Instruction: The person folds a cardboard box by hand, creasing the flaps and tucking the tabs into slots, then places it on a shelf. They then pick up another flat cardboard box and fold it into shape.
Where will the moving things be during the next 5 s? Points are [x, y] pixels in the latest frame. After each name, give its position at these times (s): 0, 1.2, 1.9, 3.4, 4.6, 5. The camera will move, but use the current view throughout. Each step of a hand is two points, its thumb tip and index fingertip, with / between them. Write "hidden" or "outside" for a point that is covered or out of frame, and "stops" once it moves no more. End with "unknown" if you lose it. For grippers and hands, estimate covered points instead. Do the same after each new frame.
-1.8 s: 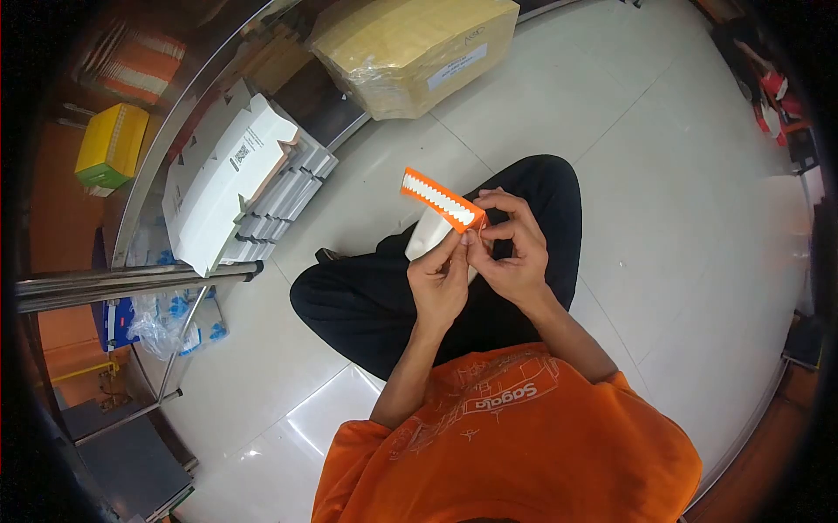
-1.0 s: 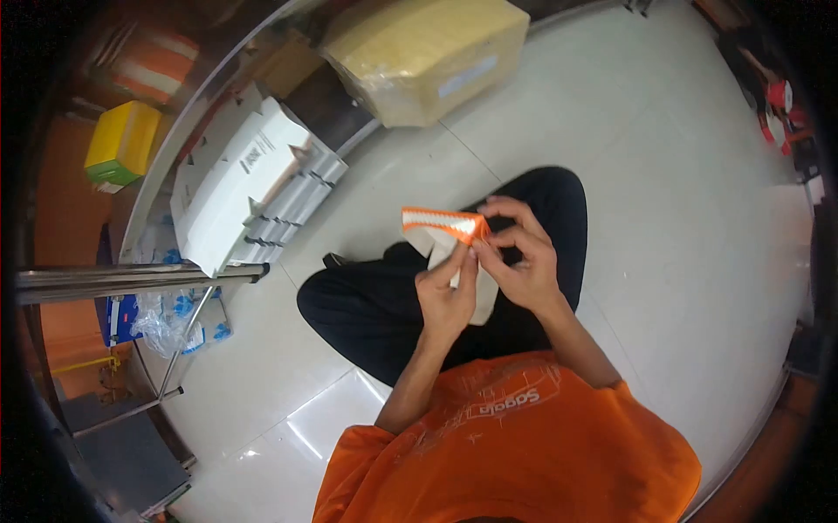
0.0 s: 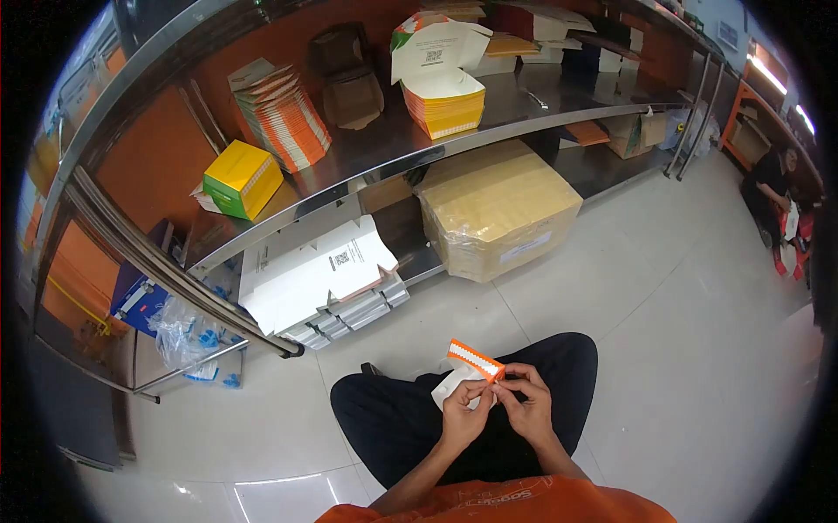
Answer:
printed cardboard clamshell box: [465, 375] [477, 385] [491, 379] [489, 415] [494, 406] [524, 418]
left hand: [490, 388]/[488, 382] [495, 380]/[497, 378] [497, 374]/[499, 373] [473, 369]/[471, 389] [480, 390]/[482, 400] [487, 385]/[487, 379]
right hand: [496, 386]/[498, 379] [504, 383]/[508, 379] [501, 383]/[513, 360] [515, 372]/[514, 392] [514, 382]/[511, 392] [539, 412]/[539, 411]

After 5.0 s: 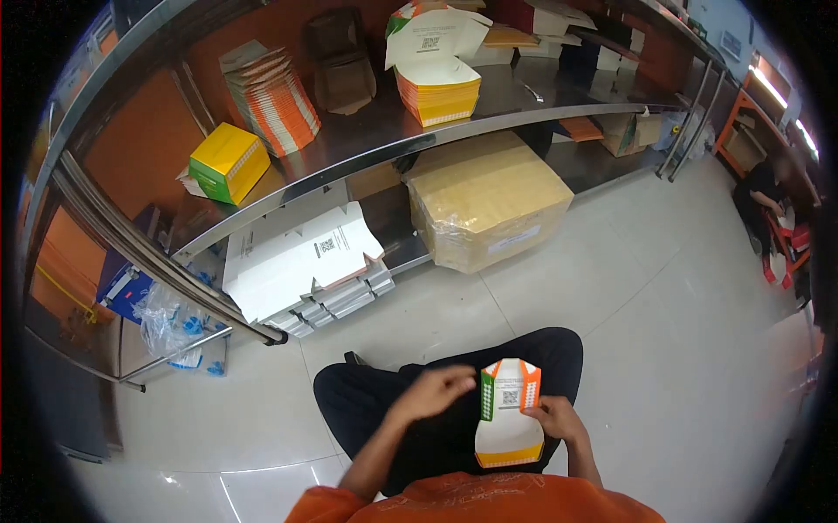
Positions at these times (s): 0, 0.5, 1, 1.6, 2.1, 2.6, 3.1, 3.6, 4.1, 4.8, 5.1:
printed cardboard clamshell box: [509, 413] [501, 415] [501, 413] [478, 430] stops
printed cardboard clamshell box: [433, 55] [428, 55] [415, 38] [453, 14] [548, 343] [513, 372] [523, 358] [533, 357] [535, 355] [552, 373] [550, 380]
left hand: [472, 379]/[472, 372] [400, 43]/[383, 35] outside outside [545, 331]/[542, 325] [515, 351]/[515, 334] [503, 329]/[487, 303] [547, 334]/[550, 335] [553, 345]/[550, 336] [580, 373]/[582, 366] [578, 378]/[579, 372]
right hand: [523, 407]/[524, 405] [534, 398]/[540, 397] [547, 385]/[545, 393] [557, 382]/[561, 388] [575, 329]/[568, 338] [540, 380]/[540, 384] [576, 342]/[571, 331] [568, 361]/[572, 346] [568, 354]/[574, 348] [594, 380]/[603, 376] [601, 388]/[604, 382]

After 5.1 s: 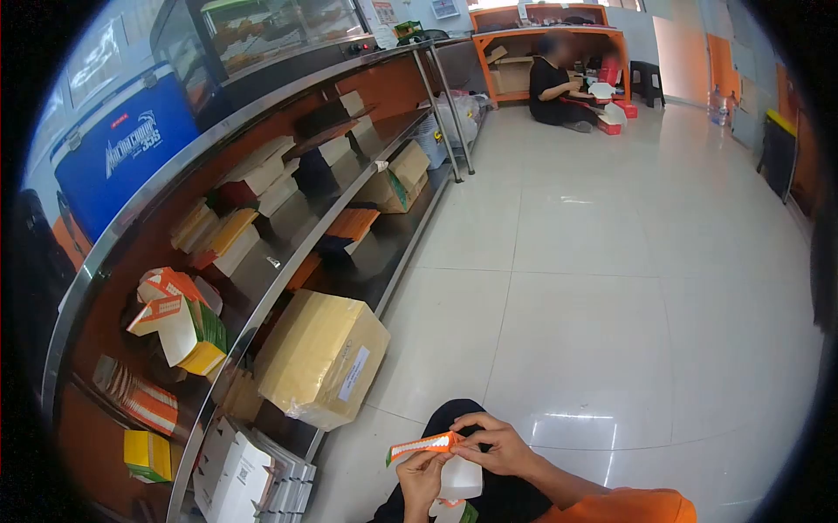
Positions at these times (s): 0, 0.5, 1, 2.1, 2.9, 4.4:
printed cardboard clamshell box: [445, 458] [439, 464] [428, 461] [392, 491] outside [350, 499]
left hand: [447, 448]/[446, 443] [441, 452]/[438, 445] [431, 455]/[430, 448] [399, 489]/[396, 476] outside [338, 490]/[333, 481]
right hand: [459, 449]/[458, 443] [455, 454]/[456, 447] [440, 454]/[445, 446] [412, 492]/[407, 487] outside [345, 490]/[338, 469]

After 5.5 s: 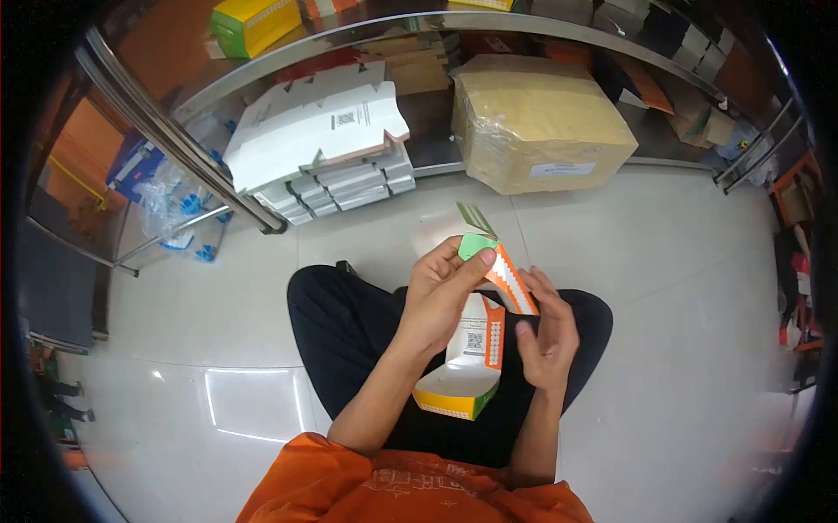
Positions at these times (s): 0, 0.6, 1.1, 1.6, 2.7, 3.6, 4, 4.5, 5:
printed cardboard clamshell box: [482, 258] [532, 306] [532, 316] [523, 300] [526, 304] [522, 299] [515, 298] [570, 326] [533, 353]
left hand: [484, 249]/[494, 241] [559, 344]/[559, 343] [556, 366]/[562, 361] [550, 353]/[557, 344] [545, 350]/[553, 338] [551, 343]/[555, 337] [560, 330]/[558, 332] [558, 312]/[569, 300] [530, 306]/[521, 304]
right hand: [518, 317]/[533, 283] [585, 335]/[584, 345] [563, 366]/[564, 371] [557, 361]/[567, 363] [559, 361]/[570, 352] [565, 344]/[574, 333] [567, 344]/[575, 325] [589, 337]/[610, 307] [559, 337]/[569, 324]

